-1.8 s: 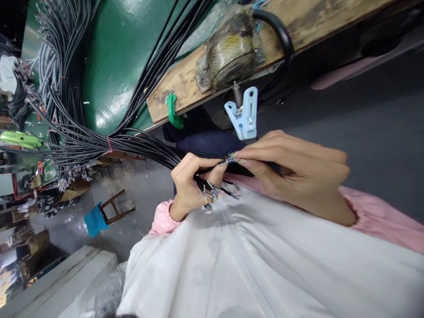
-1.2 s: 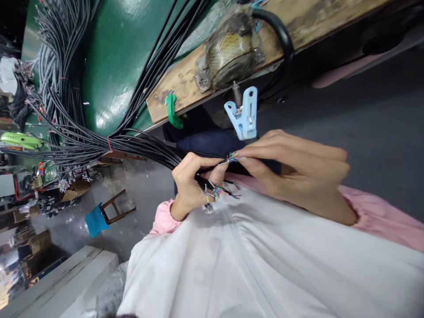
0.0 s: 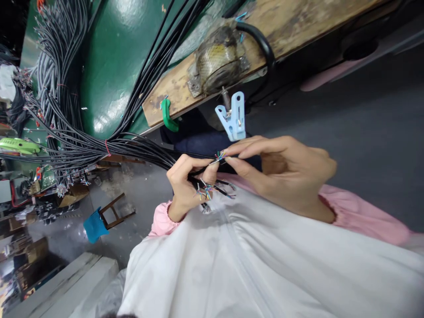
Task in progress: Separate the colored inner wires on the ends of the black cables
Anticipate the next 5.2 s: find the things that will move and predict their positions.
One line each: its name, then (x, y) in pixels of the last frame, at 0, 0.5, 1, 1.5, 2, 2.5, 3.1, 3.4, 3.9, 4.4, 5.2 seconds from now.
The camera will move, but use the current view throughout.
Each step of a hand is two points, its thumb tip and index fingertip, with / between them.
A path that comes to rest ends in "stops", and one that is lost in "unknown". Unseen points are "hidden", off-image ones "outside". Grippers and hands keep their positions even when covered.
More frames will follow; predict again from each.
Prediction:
left hand: (228, 167)/(215, 167) (227, 167)/(215, 167) (221, 164)/(214, 165) (222, 164)/(214, 165) (220, 163)/(214, 166) (229, 167)/(221, 163) (217, 161)/(215, 166) (230, 169)/(217, 170) (232, 168)/(218, 169) (230, 166)/(217, 167) (233, 172)/(220, 170)
right hand: (221, 156)/(232, 161) (221, 155)/(223, 159) (225, 153)/(214, 162) (215, 155)/(228, 155) (220, 158)/(215, 154) (219, 156)/(218, 162) (217, 159)/(214, 167) (217, 155)/(212, 157) (215, 155)/(218, 165) (221, 151)/(223, 161) (229, 145)/(225, 159)

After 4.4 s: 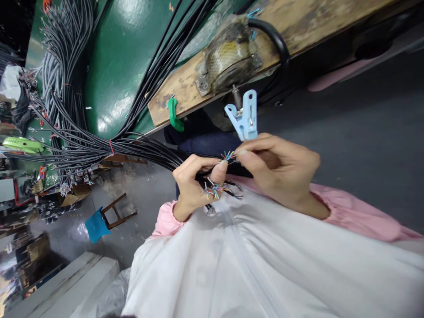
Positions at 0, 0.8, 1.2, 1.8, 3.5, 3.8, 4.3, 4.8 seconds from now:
left hand: (240, 167)/(225, 167) (243, 173)/(227, 171) (241, 174)/(229, 169) (248, 173)/(235, 165) (257, 162)/(236, 157) (242, 182)/(241, 163) (239, 177)/(233, 166) (238, 175)/(237, 171)
right hand: (230, 151)/(232, 161) (238, 144)/(234, 159) (229, 156)/(227, 167) (261, 142)/(252, 151) unknown

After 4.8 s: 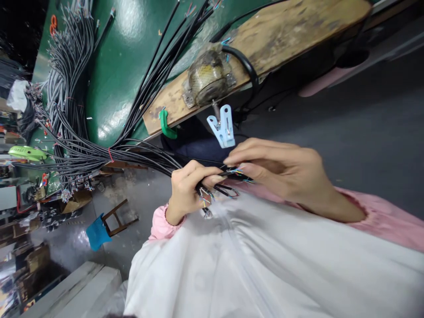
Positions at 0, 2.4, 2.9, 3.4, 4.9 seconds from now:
bundle of black cables with red tie: (148, 158) (148, 152) (149, 149) (148, 150) (146, 157)
left hand: (223, 179)/(225, 176) (220, 171)/(233, 173) (227, 152)/(241, 159) (226, 154)/(242, 159) (227, 171)/(223, 168)
right hand: (234, 164)/(225, 171) (232, 112)/(220, 141) (219, 101)/(216, 135) unknown

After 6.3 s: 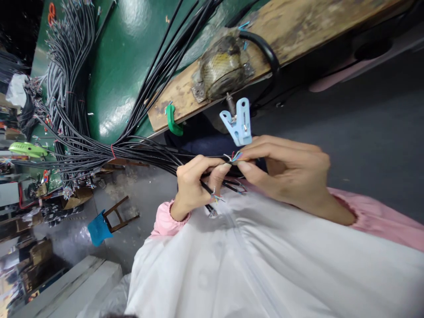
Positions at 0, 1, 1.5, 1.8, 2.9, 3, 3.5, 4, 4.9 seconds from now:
left hand: (237, 170)/(228, 170) (242, 167)/(233, 162) (244, 167)/(227, 167) (244, 171)/(227, 171) (249, 172)/(227, 172) (250, 172)/(226, 174) (251, 177)/(219, 183) (229, 159)/(229, 167) (240, 169)/(229, 167)
right hand: (234, 157)/(234, 172) (231, 152)/(228, 163) (229, 157)/(228, 164) (243, 148)/(238, 158) (234, 156)/(235, 167) (233, 157)/(235, 168) (230, 161)/(237, 175) (234, 148)/(228, 152) (234, 152)/(231, 162)

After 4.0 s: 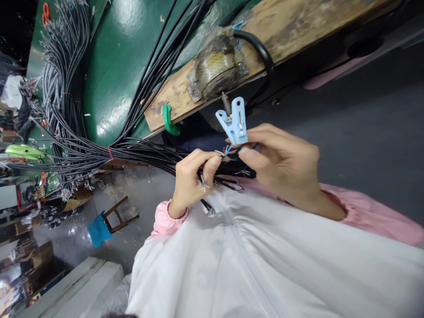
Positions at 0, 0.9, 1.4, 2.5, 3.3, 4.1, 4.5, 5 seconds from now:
left hand: (225, 159)/(225, 166) (236, 168)/(225, 167) (240, 172)/(218, 174) (242, 171)/(221, 173) (241, 175)/(225, 170) (244, 174)/(223, 173) (242, 173)/(223, 173) (240, 175)/(226, 172)
right hand: (230, 147)/(224, 151) (230, 152)/(227, 161) (223, 158)/(219, 164) (225, 161)/(225, 167) (226, 161)/(228, 169) (228, 156)/(232, 168) (228, 155)/(229, 167) (221, 159)/(227, 166)

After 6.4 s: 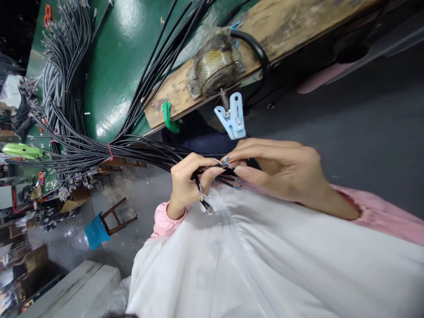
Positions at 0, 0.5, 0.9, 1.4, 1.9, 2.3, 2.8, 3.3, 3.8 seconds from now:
left hand: (231, 176)/(223, 168) (242, 163)/(227, 165) (234, 157)/(226, 151) (212, 149)/(216, 167) (213, 155)/(214, 173) (219, 158)/(217, 171) (217, 157)/(217, 172) (219, 159)/(216, 173) (220, 159)/(217, 172)
right hand: (228, 161)/(222, 169) (231, 151)/(226, 160) (235, 147)/(232, 156) (230, 149)/(221, 158) (218, 154)/(214, 164) (223, 156)/(219, 165) (221, 161)/(213, 168) (221, 157)/(218, 167) (222, 154)/(227, 165)

